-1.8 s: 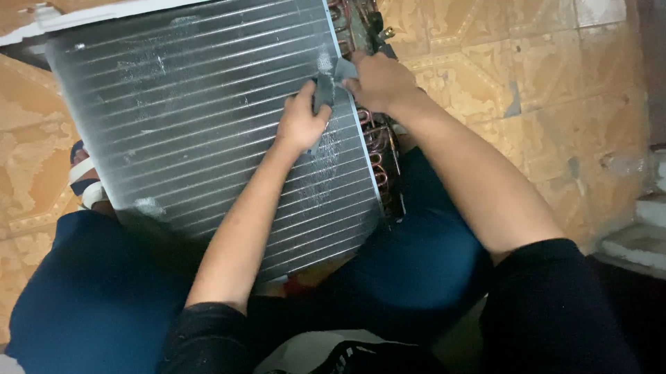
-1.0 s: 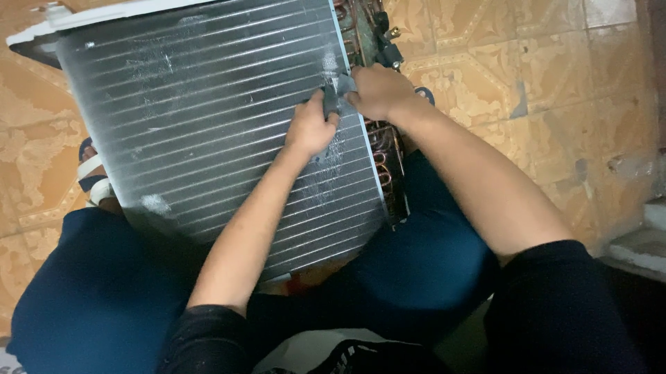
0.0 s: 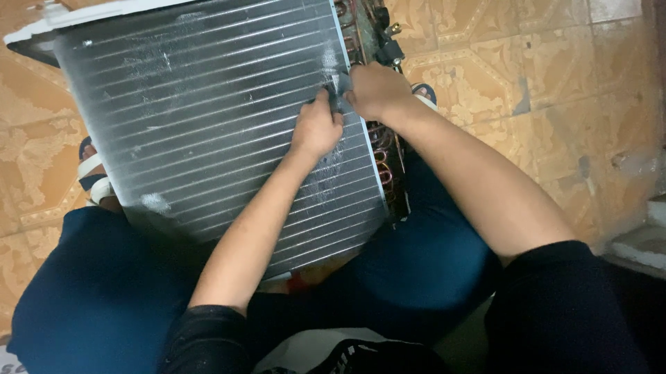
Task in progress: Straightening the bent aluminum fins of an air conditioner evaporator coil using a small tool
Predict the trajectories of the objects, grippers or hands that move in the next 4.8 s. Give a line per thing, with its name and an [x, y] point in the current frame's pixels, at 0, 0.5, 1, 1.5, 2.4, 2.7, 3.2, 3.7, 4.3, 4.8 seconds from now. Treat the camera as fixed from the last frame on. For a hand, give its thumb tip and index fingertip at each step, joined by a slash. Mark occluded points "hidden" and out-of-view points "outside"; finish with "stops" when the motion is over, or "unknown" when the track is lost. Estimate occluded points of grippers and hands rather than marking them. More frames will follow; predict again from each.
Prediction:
right hand: [354, 96]/[362, 90] [355, 97]/[364, 93] [350, 83]/[358, 76] [351, 93]/[359, 85] [351, 84]/[356, 78] [348, 90]/[357, 81] [345, 91]/[354, 83] [349, 88]/[354, 80] [346, 86]/[358, 82] [346, 90]/[347, 76]

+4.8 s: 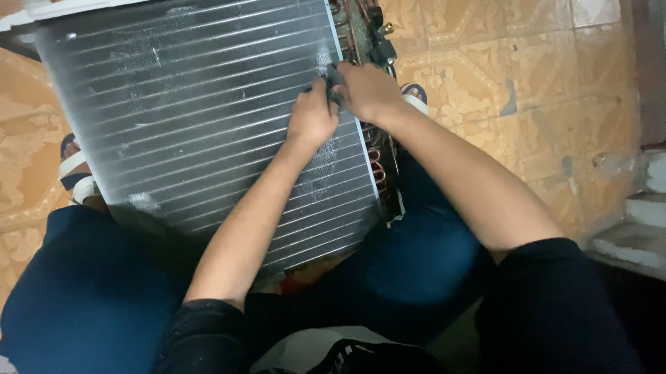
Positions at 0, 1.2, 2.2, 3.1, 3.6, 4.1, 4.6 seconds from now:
small gray metal plate tool: [335, 77] [336, 74] [336, 75] [339, 69] [338, 69] [335, 69] [342, 65]
left hand: [328, 105]/[323, 92] [325, 103]/[317, 86] [326, 97]/[318, 85] [325, 99]/[319, 83] [325, 99]/[318, 82] [323, 100]/[316, 79] [322, 100]/[319, 86]
right hand: [341, 88]/[341, 75] [345, 85]/[350, 80] [339, 86]/[350, 82] [347, 80]/[349, 73] [346, 80]/[351, 72] [339, 84]/[349, 79] [348, 74]/[354, 69]

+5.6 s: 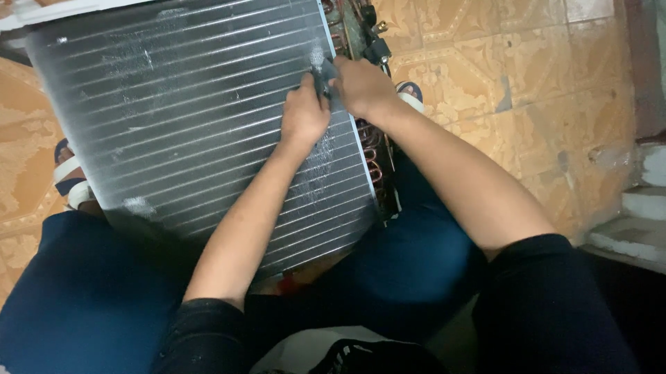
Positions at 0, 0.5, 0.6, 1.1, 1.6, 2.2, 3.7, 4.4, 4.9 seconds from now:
left hand: [321, 93]/[311, 84] [314, 106]/[302, 85] [315, 108]/[303, 89] [317, 111]/[310, 95] [318, 113]/[313, 97] [324, 115]/[316, 101] [322, 112]/[317, 97] stops

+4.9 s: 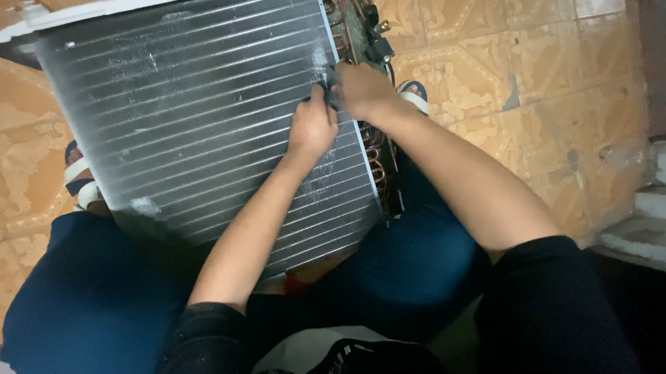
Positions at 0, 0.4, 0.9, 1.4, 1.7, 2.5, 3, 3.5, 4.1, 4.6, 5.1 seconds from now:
small gray metal plate tool: [332, 78] [337, 66] [335, 74] [332, 74] [330, 76] [335, 75] [335, 70] [333, 72] [335, 60] [332, 69] [332, 61]
left hand: [325, 108]/[321, 99] [323, 110]/[316, 88] [323, 108]/[315, 87] [320, 106]/[319, 95] [321, 106]/[316, 90] stops
right hand: [340, 89]/[344, 84] [345, 76]/[349, 69] [342, 83]/[343, 77] [342, 85]/[342, 78] [337, 88]/[342, 83] [345, 85]/[345, 79] [341, 79]/[342, 74] [342, 82]/[343, 75] [343, 70]/[346, 68] [341, 80]/[341, 73] [337, 72]/[337, 71]

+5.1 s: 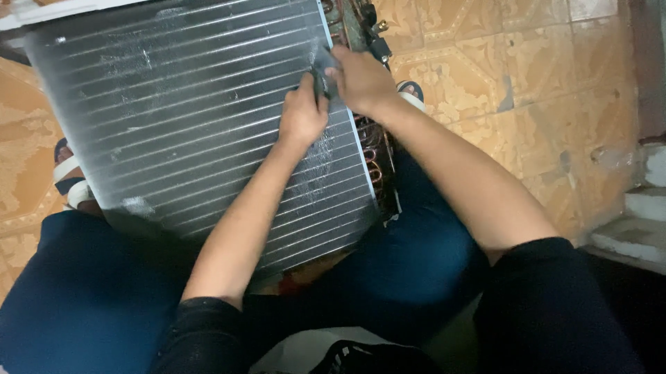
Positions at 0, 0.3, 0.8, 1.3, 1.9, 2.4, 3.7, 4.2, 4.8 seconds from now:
left hand: [316, 99]/[312, 86] [315, 101]/[310, 81] [316, 99]/[311, 80] [318, 98]/[309, 79] [318, 98]/[313, 80] [319, 98]/[315, 81] [318, 98]/[315, 83] [319, 97]/[310, 71] [318, 98]/[311, 73]

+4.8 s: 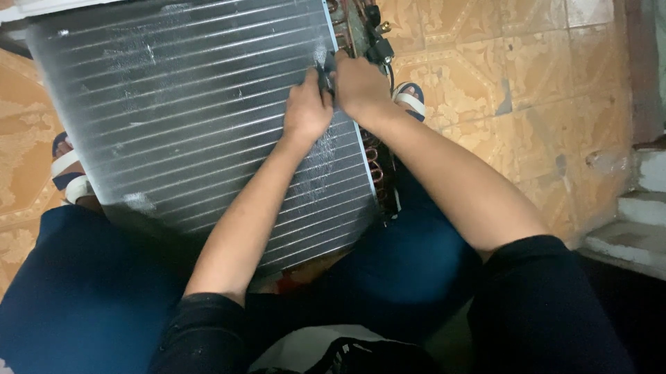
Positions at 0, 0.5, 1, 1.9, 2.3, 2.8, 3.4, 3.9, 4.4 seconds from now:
long gray metal strip tool: [323, 83] [323, 86] [323, 86] [319, 84] [252, 78] [256, 80] [297, 87] [310, 91] [314, 92]
small gray metal plate tool: [330, 64] [330, 67] [329, 66] [343, 56] [345, 82] [350, 126] [340, 70] [333, 68] [330, 70]
left hand: [319, 97]/[312, 72] [319, 98]/[313, 76] [319, 97]/[314, 77] [319, 96]/[312, 75] [252, 72]/[245, 69] [254, 73]/[248, 75] [295, 97]/[293, 82] [310, 102]/[304, 87] [311, 103]/[304, 86]
right hand: [338, 75]/[343, 70] [337, 80]/[344, 75] [342, 78]/[341, 70] [352, 68]/[350, 56] [347, 55]/[363, 79] [342, 101]/[324, 87] [347, 68]/[352, 70] [339, 73]/[343, 73] [337, 75]/[340, 73]

